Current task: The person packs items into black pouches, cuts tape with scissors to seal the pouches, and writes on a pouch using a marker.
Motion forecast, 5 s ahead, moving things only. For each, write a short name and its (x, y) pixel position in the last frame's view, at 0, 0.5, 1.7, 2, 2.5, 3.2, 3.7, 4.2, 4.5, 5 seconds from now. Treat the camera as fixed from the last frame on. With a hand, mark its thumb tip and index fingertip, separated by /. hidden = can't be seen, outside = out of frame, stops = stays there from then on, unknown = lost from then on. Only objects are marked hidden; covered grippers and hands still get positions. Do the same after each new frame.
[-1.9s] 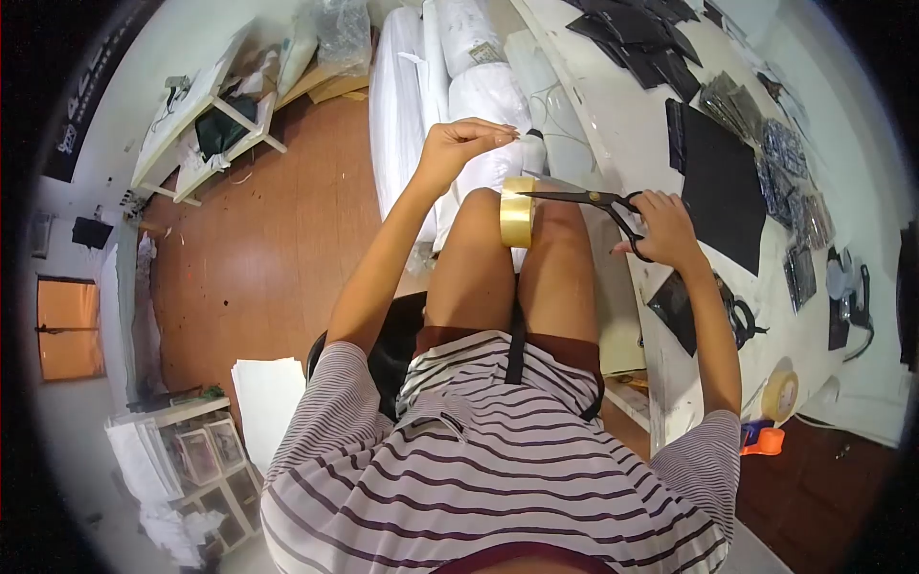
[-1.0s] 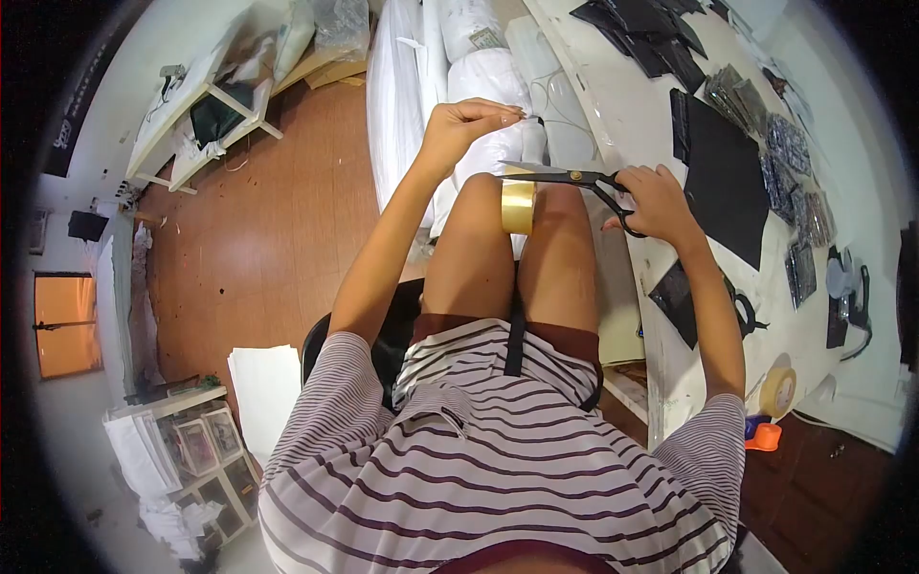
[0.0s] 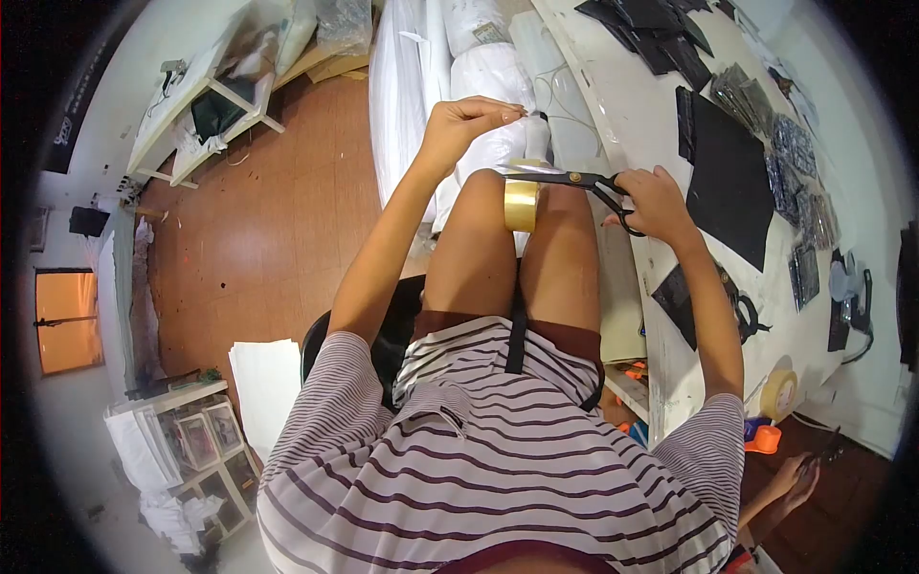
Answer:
black-handled scissors: (577, 179) (583, 191) (599, 194) stops
strip of clear tape: (524, 139) (525, 115) (622, 191) (595, 185) (619, 207) (627, 266) (635, 292) (642, 281) (645, 291) (654, 275)
left hand: (509, 117)/(516, 114) (503, 94)/(512, 92) (576, 155)/(601, 157) (543, 150)/(564, 145) (536, 195)/(544, 164) (604, 263)/(610, 235) (573, 271)/(604, 257) (614, 272)/(617, 245) (614, 271)/(619, 264) (585, 246)/(591, 235)
right hand: (607, 225)/(620, 189) (613, 220)/(618, 199) (619, 213)/(608, 193) (638, 218)/(630, 214) (677, 252)/(677, 244) (675, 300)/(690, 298) (698, 291)/(721, 302) (684, 293)/(709, 301) (687, 297)/(707, 304) (697, 307)/(711, 309)

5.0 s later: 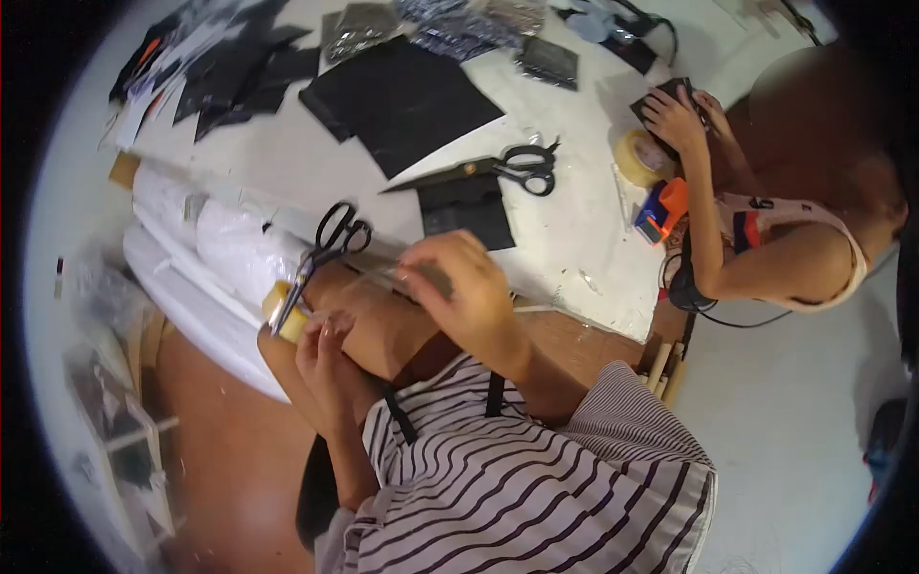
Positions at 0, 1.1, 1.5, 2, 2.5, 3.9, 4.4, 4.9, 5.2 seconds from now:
strip of clear tape: (368, 290) (458, 196) (458, 194) (460, 201) (465, 211) hidden hidden hidden hidden
small folded black pouch: (465, 210) (465, 210) (465, 210) (465, 210) (465, 210) (473, 239) (455, 275) (454, 296) (522, 180)
left hand: (322, 329)/(320, 312) (418, 200)/(386, 172) (421, 198)/(413, 183) (421, 208)/(420, 197) (425, 217)/(424, 205) (446, 250)/(420, 228) (405, 264)/(434, 262) (403, 275)/(420, 270) (355, 267)/(376, 253)
right hand: (405, 277)/(412, 264) (503, 189)/(525, 176) (499, 189)/(517, 181) (499, 197)/(509, 192) (503, 207)/(503, 200) (517, 244)/(523, 224) (487, 256)/(474, 253) (476, 271)/(464, 267) (511, 220)/(514, 191)

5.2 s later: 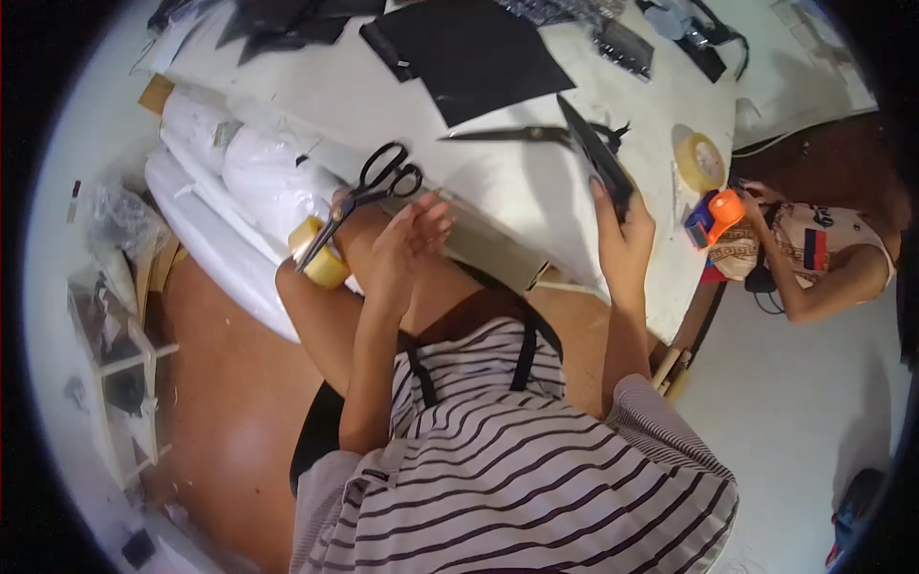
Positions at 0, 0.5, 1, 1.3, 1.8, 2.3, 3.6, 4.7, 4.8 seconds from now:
small folded black pouch: (596, 155) (545, 176) stops
white marker pen: (676, 195) (676, 195) (676, 195) (676, 195) (676, 195) (676, 195) (675, 183) (629, 192) (653, 195)
left hand: (406, 210)/(430, 199) (475, 180)/(477, 155) (552, 184)/(550, 151) (549, 183)/(548, 153) (545, 183)/(546, 154) (547, 184)/(546, 152) (573, 214)/(567, 172) (594, 216)/(574, 221) (616, 225)/(592, 243)
right hand: (586, 192)/(592, 164) (567, 176)/(586, 148) (549, 190)/(561, 158) (546, 189)/(558, 159) (544, 191)/(557, 161) (544, 192)/(557, 161) (658, 194)/(674, 179) (609, 160)/(608, 194) (641, 155)/(631, 190)

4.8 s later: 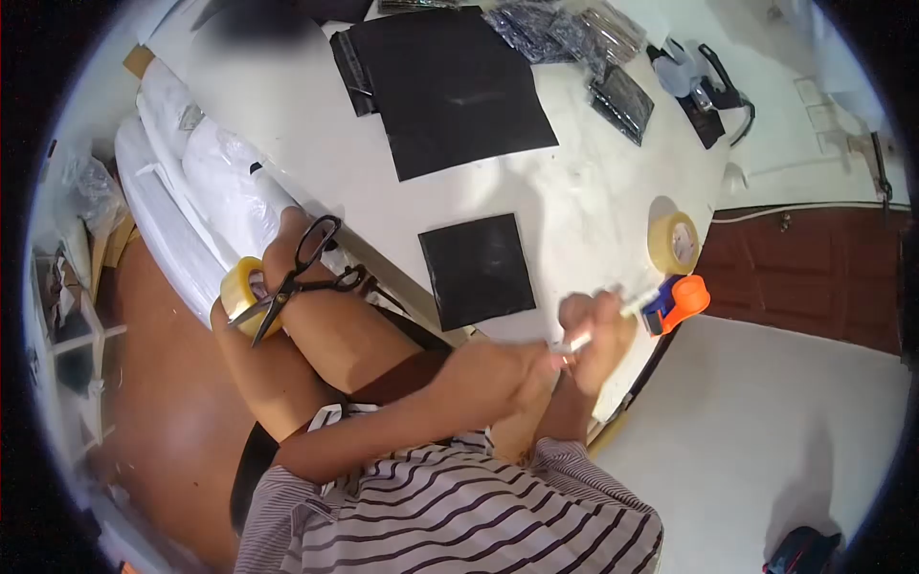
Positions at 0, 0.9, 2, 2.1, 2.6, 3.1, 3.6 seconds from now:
white marker pen: (610, 319) (539, 220) (532, 223) (535, 223) (541, 221) (551, 221) (542, 222)
left hand: (557, 364)/(528, 372) (507, 299)/(492, 287) stops
right hand: (608, 289)/(584, 325) (502, 209)/(522, 209) (494, 212)/(511, 227) (496, 211)/(513, 227) (503, 209)/(521, 224) stops

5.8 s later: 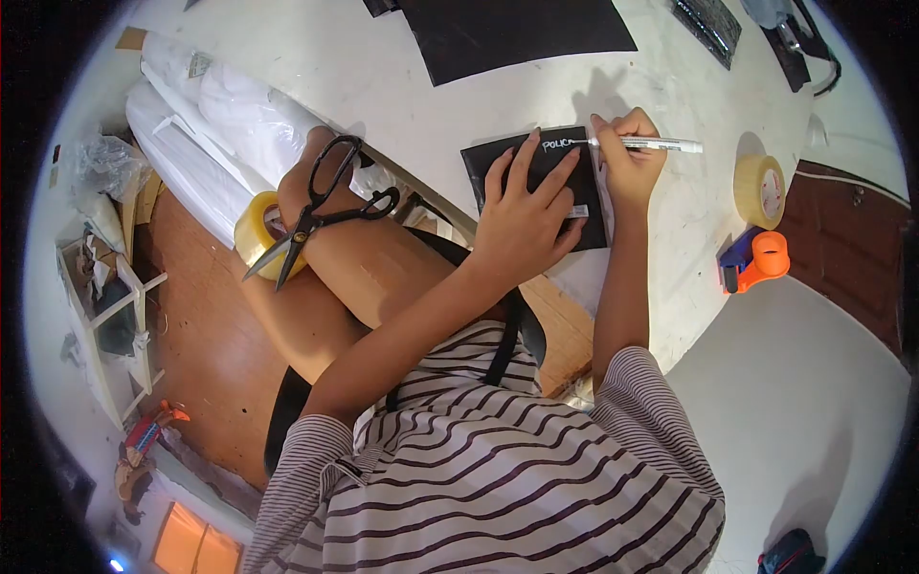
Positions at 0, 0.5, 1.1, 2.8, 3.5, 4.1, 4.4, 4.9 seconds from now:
white marker pen: (646, 143) (677, 172) (665, 202) (697, 144) (693, 175) stops
black plastic mailer bag: (517, 32) (517, 32) (517, 32) (517, 32) (517, 32) (441, 202) (307, 359) (308, 469)
right hand: (592, 121)/(614, 142) (690, 142)/(662, 154) (675, 151)/(639, 196) (684, 147)/(690, 149) (495, 90)/(534, 27) (481, 253)/(500, 205) (491, 243)/(481, 219) (316, 387)/(291, 347)

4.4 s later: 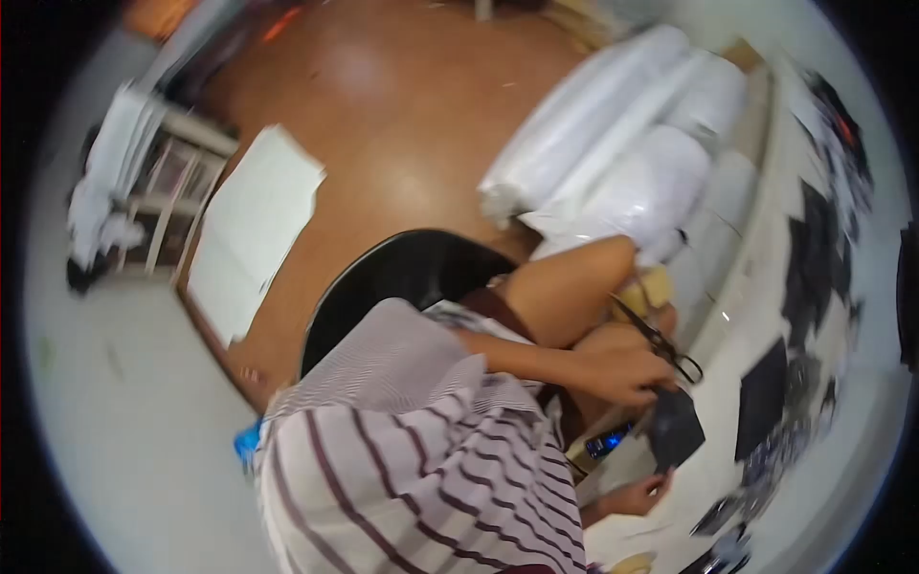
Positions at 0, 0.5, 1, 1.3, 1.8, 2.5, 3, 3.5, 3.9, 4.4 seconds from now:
black plastic mailer bag: (675, 428) (625, 431) (624, 446) (629, 437) (651, 413) (673, 446) (666, 429) (691, 420) (690, 411) (721, 456)
left hand: (648, 398)/(667, 384) (655, 401)/(656, 388) (652, 402)/(647, 400) (678, 381)/(672, 381) (679, 369)/(675, 366) (636, 446)/(667, 425) (634, 446)/(647, 424) (666, 440)/(668, 422) (673, 417)/(665, 420) (741, 430)/(735, 422)
right hand: (661, 473)/(670, 466) (682, 451)/(697, 436) (669, 476)/(673, 465) (652, 472)/(648, 472) (666, 451)/(667, 446) (659, 456)/(677, 460) (656, 455)/(657, 466) (660, 445)/(664, 450) (661, 434)/(667, 446) (703, 505)/(694, 503)

